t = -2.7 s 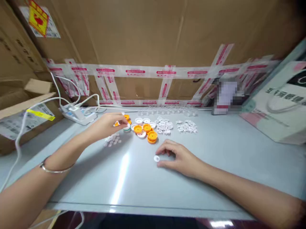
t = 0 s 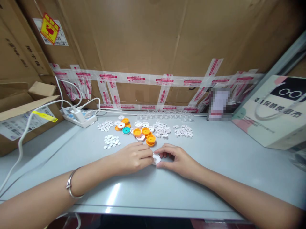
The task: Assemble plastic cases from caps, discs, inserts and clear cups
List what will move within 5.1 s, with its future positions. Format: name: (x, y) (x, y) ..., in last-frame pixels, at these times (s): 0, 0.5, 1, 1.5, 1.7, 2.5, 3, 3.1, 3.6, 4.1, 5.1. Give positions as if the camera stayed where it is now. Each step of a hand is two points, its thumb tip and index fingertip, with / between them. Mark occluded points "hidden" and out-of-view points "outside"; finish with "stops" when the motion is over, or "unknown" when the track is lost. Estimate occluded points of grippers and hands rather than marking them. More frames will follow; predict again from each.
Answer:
small white disc: hidden (155, 160) (153, 156) (155, 140) (157, 147) (152, 167) (151, 163) (151, 163) hidden hidden hidden
large white round cap: (156, 159) (151, 147) (102, 116) (102, 120) (102, 122) (104, 123) (137, 133) (146, 148) (151, 162) (151, 160) (148, 157)
left hand: (152, 160)/(151, 162) (143, 147)/(146, 152) (99, 117)/(99, 119) (106, 122)/(106, 123) (108, 124)/(108, 124) (110, 125)/(108, 121) (133, 136)/(135, 128) (143, 152)/(148, 141) (151, 171)/(157, 158) (151, 168)/(158, 152) (95, 135)/(96, 135)
right hand: (156, 165)/(153, 157) (156, 164)/(155, 160) (155, 158)/(154, 157) (157, 141)/(151, 137) (157, 149)/(152, 146) (150, 174)/(152, 168) (151, 169)/(152, 160) (151, 170)/(154, 160) (152, 174)/(155, 160) (153, 167)/(155, 158) (150, 164)/(149, 155)

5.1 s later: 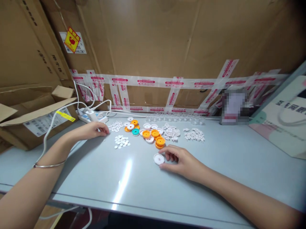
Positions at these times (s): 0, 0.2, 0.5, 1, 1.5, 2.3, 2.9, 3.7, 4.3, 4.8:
tiny white pin: hidden hidden hidden hidden (107, 135) (128, 130) hidden hidden hidden hidden
left hand: (107, 135)/(108, 135) (107, 136)/(108, 136) (108, 136)/(107, 137) (108, 138)/(107, 139) (108, 138)/(107, 138) (126, 132)/(127, 132) (160, 154)/(163, 155) (157, 155)/(159, 158) stops

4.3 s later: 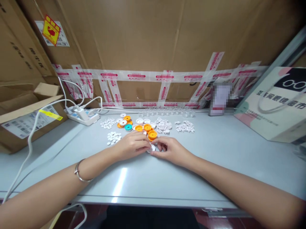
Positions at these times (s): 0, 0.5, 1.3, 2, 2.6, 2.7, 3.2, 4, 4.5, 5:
small white button piece: hidden hidden hidden hidden hidden hidden hidden (125, 133) (142, 144) (148, 148)
left hand: (149, 147)/(150, 149) (148, 148)/(150, 149) (147, 151)/(151, 150) (146, 151)/(151, 151) (146, 152)/(151, 153) (146, 152)/(151, 153) (128, 132)/(131, 133) (124, 136)/(124, 138) (140, 145)/(143, 146) (148, 147)/(149, 149)

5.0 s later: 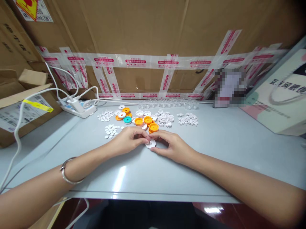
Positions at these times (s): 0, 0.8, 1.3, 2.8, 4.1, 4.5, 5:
left hand: (149, 140)/(150, 143) (149, 142)/(148, 142) (134, 127)/(135, 129) (145, 142)/(149, 142) (142, 146)/(147, 147) (141, 144)/(148, 146) (143, 125)/(140, 117)
right hand: (153, 148)/(148, 140) (152, 150)/(147, 137) (151, 150)/(148, 135) (162, 144)/(156, 143) (156, 147)/(151, 147) (157, 145)/(152, 146) (149, 154)/(153, 138)

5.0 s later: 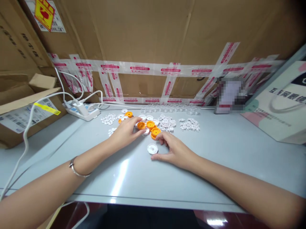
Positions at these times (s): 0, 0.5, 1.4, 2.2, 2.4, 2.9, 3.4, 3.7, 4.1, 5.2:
large white round cap: (153, 149) (153, 149) (153, 149) (154, 151) (154, 152) (153, 153) (153, 145) (158, 141) (159, 144) (152, 152)
orange round cap: (141, 125) (146, 130) (147, 143) (153, 147) (152, 148) (152, 149) (150, 143) (153, 140) (154, 143) (151, 148)
left hand: (146, 130)/(143, 121) (145, 130)/(150, 124) (149, 141)/(152, 140) (156, 152)/(161, 145) (155, 155)/(161, 149) (155, 156)/(156, 151) (152, 148)/(155, 140) (155, 147)/(156, 134) (157, 151)/(158, 138) (151, 153)/(160, 142)
right hand: (152, 159)/(156, 143) (153, 158)/(154, 146) (154, 157)/(154, 148) (153, 155)/(154, 149) (153, 156)/(153, 148) (155, 157)/(153, 148) (156, 150)/(152, 140) (162, 139)/(156, 138) (162, 140)/(156, 141) (188, 118)/(186, 117)

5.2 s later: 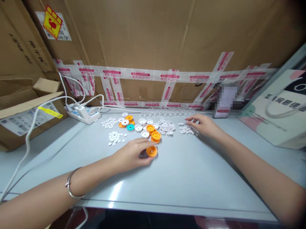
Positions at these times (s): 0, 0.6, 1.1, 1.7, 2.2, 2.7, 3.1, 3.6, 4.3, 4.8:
white lattice insert: hidden hidden hidden (148, 127) (148, 127) (151, 128) (155, 133) (155, 135) (155, 138) (155, 139)
small white spoked insert: hidden hidden hidden hidden hidden (168, 128) (162, 129) (162, 130) (159, 134) (158, 138)
left hand: (152, 157)/(160, 146) (155, 157)/(160, 143) (152, 134)/(158, 131) (151, 132)/(150, 136) (149, 134)/(148, 137) (149, 134)/(149, 137) (151, 136)/(153, 140) (152, 139)/(154, 143) (151, 140)/(152, 146) (152, 140)/(153, 146)
right hand: (187, 122)/(186, 121) (183, 126)/(181, 127) (175, 124)/(171, 126) (171, 115)/(170, 117) (172, 127)/(174, 128) (169, 124)/(171, 125) (165, 129)/(161, 126) (161, 134)/(157, 129) (161, 137)/(153, 133) (160, 139)/(151, 135)

